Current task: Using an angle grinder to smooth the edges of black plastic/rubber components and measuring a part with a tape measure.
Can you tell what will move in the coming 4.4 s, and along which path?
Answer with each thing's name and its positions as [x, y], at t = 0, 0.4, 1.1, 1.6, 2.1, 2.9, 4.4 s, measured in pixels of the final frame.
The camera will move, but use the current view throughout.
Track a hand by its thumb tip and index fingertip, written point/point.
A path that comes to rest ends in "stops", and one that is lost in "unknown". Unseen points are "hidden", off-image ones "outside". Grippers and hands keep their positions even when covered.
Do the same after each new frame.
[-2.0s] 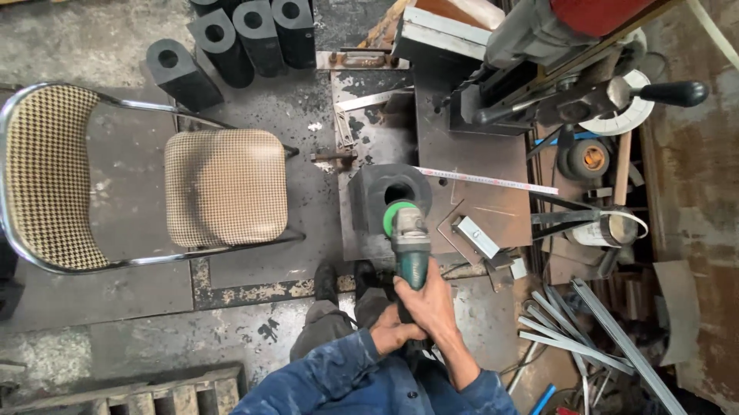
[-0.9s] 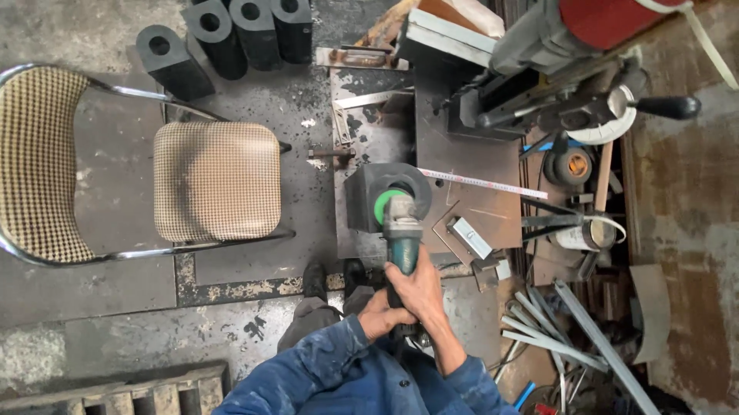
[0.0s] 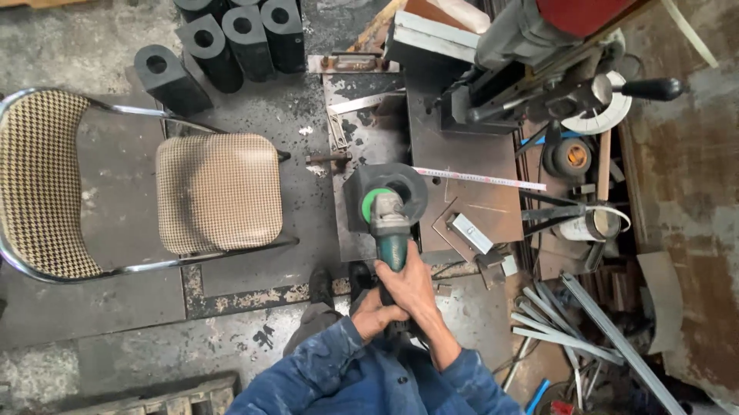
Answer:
teal angle grinder with green disc: [391, 240] [429, 257] [411, 258] [415, 262] [413, 265] [405, 256] [409, 247]
left hand: [403, 315]/[411, 292] [429, 334]/[435, 319] [418, 337]/[426, 324] [424, 340]/[430, 325] [423, 347]/[430, 331] [418, 336]/[427, 324] [419, 323]/[429, 298]
right hand: [377, 263]/[398, 249] [412, 277]/[434, 270] [396, 279]/[417, 267] [400, 282]/[421, 266] [400, 288]/[422, 270] [394, 279]/[414, 261] [396, 268]/[414, 253]

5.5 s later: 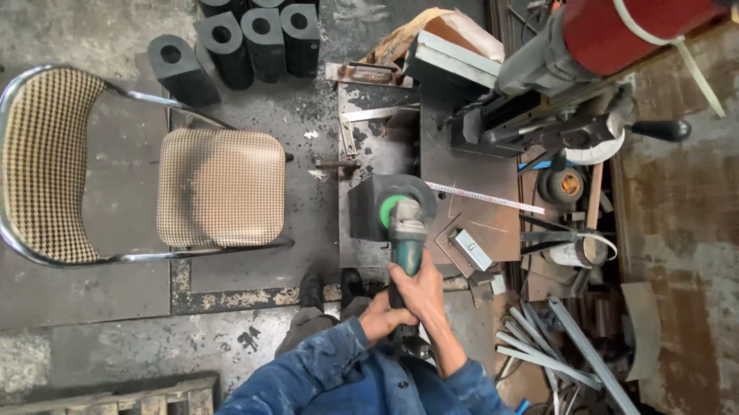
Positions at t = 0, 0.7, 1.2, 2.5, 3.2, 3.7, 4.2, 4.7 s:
teal angle grinder with green disc: [406, 244] [401, 238] [407, 242] [419, 266] [406, 256] [400, 240] [416, 259] [415, 261]
left hand: [413, 319]/[420, 301] [410, 311]/[417, 295] [413, 317]/[418, 301] [420, 345]/[426, 330] [415, 335]/[421, 317] [409, 314]/[416, 298] [417, 336]/[424, 320] [417, 339]/[425, 315]
right hand: [393, 265]/[412, 249] [387, 260]/[406, 243] [393, 264]/[412, 252] [404, 287]/[424, 276] [393, 279]/[414, 262] [385, 261]/[403, 245] [400, 280]/[422, 271] [400, 282]/[419, 271]

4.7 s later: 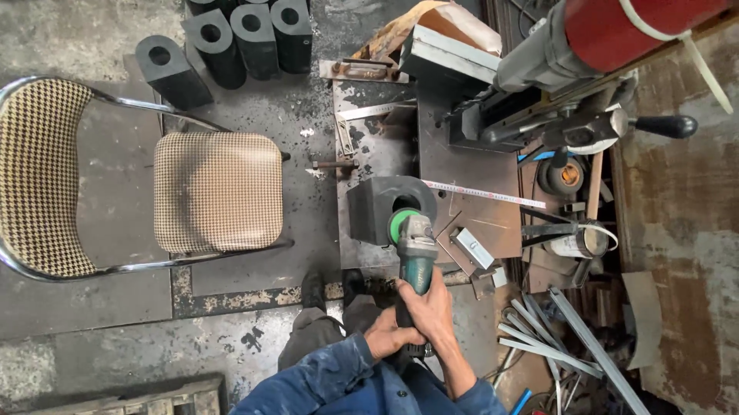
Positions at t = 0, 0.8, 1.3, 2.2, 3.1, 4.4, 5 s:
teal angle grinder with green disc: [416, 261] [427, 259] [399, 223] [429, 245] [407, 254] stops
left hand: [420, 339]/[428, 314] [429, 334]/[436, 322] [410, 294]/[418, 283] [431, 322]/[436, 310] [414, 330]/[422, 312] [420, 330]/[427, 315] [419, 330]/[427, 318]
right hand: [401, 283]/[420, 270] [412, 279]/[430, 270] [385, 244]/[405, 233] [416, 267]/[435, 254] [393, 278]/[412, 261] [399, 275]/[417, 258] [399, 276]/[418, 258]

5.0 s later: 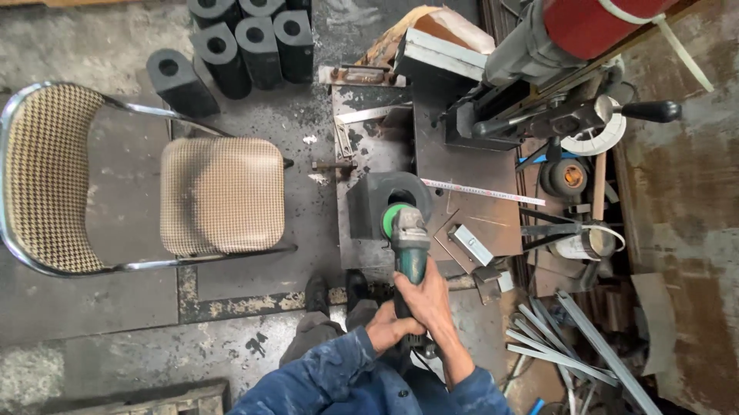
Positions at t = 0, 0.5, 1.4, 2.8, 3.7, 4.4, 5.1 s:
teal angle grinder with green disc: [411, 252] [412, 258] [413, 257] [408, 263] [414, 267] [403, 252] [404, 253]
left hand: [418, 328]/[426, 317] [419, 333]/[426, 314] [417, 332]/[425, 314] [418, 341]/[424, 330] [422, 345]/[427, 330] [415, 326]/[416, 303] [412, 329]/[419, 318]

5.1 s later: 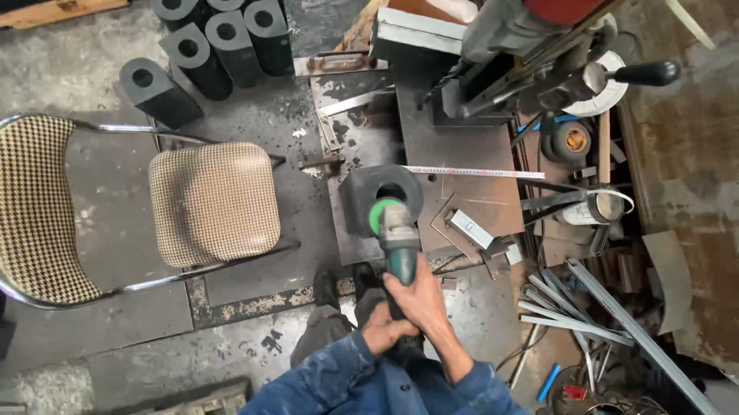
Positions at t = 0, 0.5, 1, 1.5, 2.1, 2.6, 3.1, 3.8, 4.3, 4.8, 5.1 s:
teal angle grinder with green disc: [400, 252] [401, 260] [422, 239] [421, 243] [408, 258] [398, 257] [385, 233] [413, 231] [401, 230] [390, 228] [414, 262]
left hand: [413, 329]/[421, 317] [414, 338]/[423, 315] [430, 313]/[437, 296] [434, 319]/[439, 297] [428, 334]/[434, 308] [420, 334]/[427, 313] [410, 307]/[414, 284] [396, 252]/[392, 229] unknown
right hand: [387, 275]/[406, 261] [388, 284]/[411, 266] [409, 260]/[428, 241] [409, 266]/[427, 247] [399, 280]/[422, 262] [390, 281]/[410, 264] [376, 260]/[394, 234] [414, 259]/[436, 232] unknown

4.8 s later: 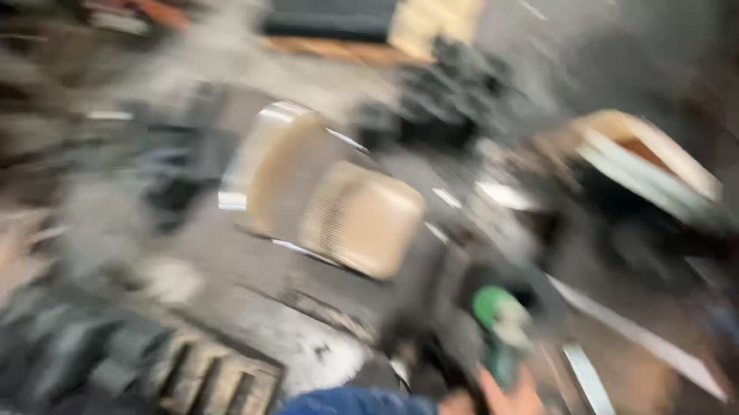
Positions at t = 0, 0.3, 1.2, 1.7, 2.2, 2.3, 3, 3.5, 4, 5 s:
teal angle grinder with green disc: [506, 349] [521, 401] [501, 390] [529, 357] [495, 376] [494, 356] [488, 370] [482, 364] [506, 392] [519, 390]
left hand: outside outside outside outside outside outside/[489, 414] outside outside outside outside
right hand: [484, 381]/[519, 365] [498, 407]/[520, 403] [494, 409]/[518, 400] [520, 377]/[541, 369] [491, 394]/[514, 382] [487, 378]/[510, 369] [487, 395]/[510, 387] [489, 396]/[507, 384] [501, 414]/[524, 410] [514, 412]/[534, 406]

